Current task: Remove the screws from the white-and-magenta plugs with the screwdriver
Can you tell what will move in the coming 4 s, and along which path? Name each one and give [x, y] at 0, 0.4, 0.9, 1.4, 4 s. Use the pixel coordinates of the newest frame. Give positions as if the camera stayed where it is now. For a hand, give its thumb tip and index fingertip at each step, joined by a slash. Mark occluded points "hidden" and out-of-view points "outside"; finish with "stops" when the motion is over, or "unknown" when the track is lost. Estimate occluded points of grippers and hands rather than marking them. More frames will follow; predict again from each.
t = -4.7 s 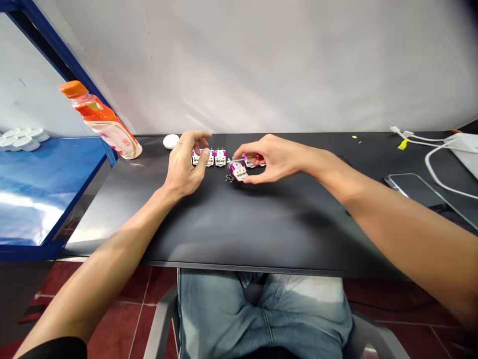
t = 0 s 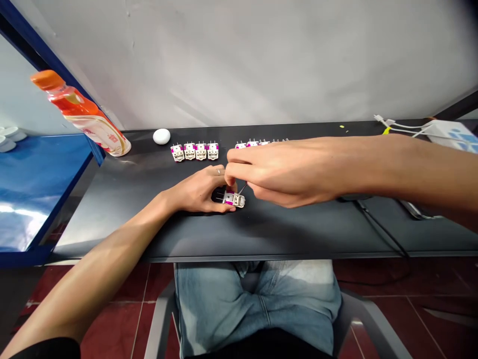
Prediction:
right hand: [250, 185]/[243, 189] [247, 183]/[248, 185] [245, 182]/[258, 186] [248, 186]/[252, 192] [243, 183]/[248, 186]

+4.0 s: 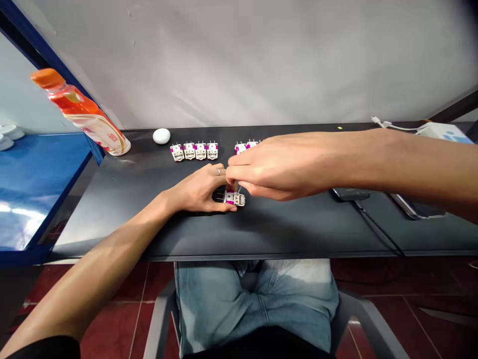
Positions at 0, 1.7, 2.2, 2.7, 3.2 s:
small red-handled screwdriver: [240, 186] [244, 178] [238, 162] [248, 164] hidden
left hand: [237, 210]/[235, 193] [237, 191]/[233, 190] [230, 175]/[225, 178] [213, 154]/[214, 157] [235, 200]/[227, 190]
right hand: [242, 183]/[247, 185] [246, 170]/[248, 179] [243, 158]/[241, 161] [248, 155]/[245, 157] [248, 181]/[243, 187]

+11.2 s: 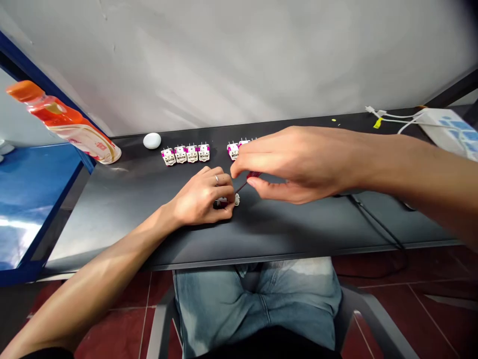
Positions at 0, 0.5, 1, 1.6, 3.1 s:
white-and-magenta plug: [230, 200] [229, 199] [229, 199] [226, 200] [215, 152]
small red-handled screwdriver: [248, 181] [270, 149] [265, 164] [244, 197] [244, 150]
left hand: [230, 201]/[229, 205] [215, 176]/[213, 181] [205, 166]/[206, 167] [202, 175]/[203, 176] [200, 176]/[200, 178]
right hand: [253, 181]/[242, 187] [272, 146]/[260, 149] [254, 176]/[244, 172] [240, 206]/[215, 194] [235, 162]/[233, 151]

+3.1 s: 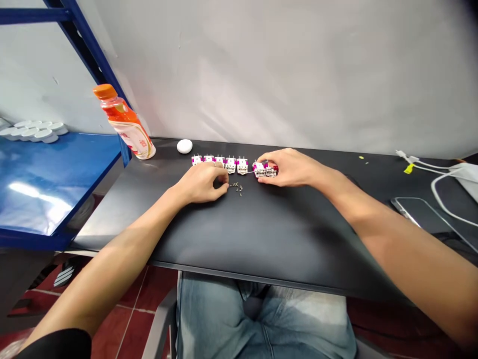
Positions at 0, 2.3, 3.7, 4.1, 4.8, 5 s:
white-and-magenta plug: [261, 170] [261, 224] [254, 218] stops
small red-handled screwdriver: [270, 169] hidden [271, 200] [268, 201] [267, 203] [276, 198]
left hand: [225, 185]/[224, 187] [258, 229]/[259, 222] [250, 223]/[253, 213] stops
right hand: [260, 178]/[258, 168] [285, 214]/[302, 222] [268, 203]/[257, 201] [265, 201]/[259, 195] [267, 203]/[263, 212] [265, 202]/[269, 206]

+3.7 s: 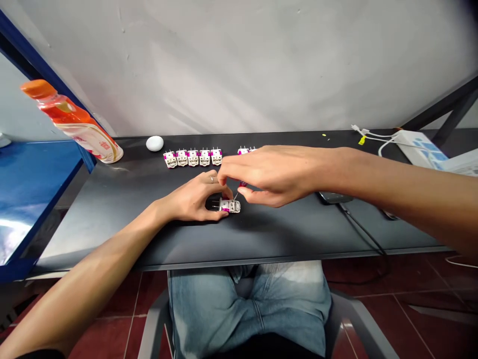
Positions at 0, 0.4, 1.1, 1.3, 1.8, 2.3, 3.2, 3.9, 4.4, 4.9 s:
right hand: [239, 191]/[229, 190] [236, 189]/[231, 184] [238, 191]/[236, 199] [233, 190]/[238, 193] [231, 196]/[235, 198] [241, 184]/[240, 192] [245, 192]/[240, 195] [242, 188]/[239, 192] [244, 188]/[234, 194] [248, 188]/[235, 193]

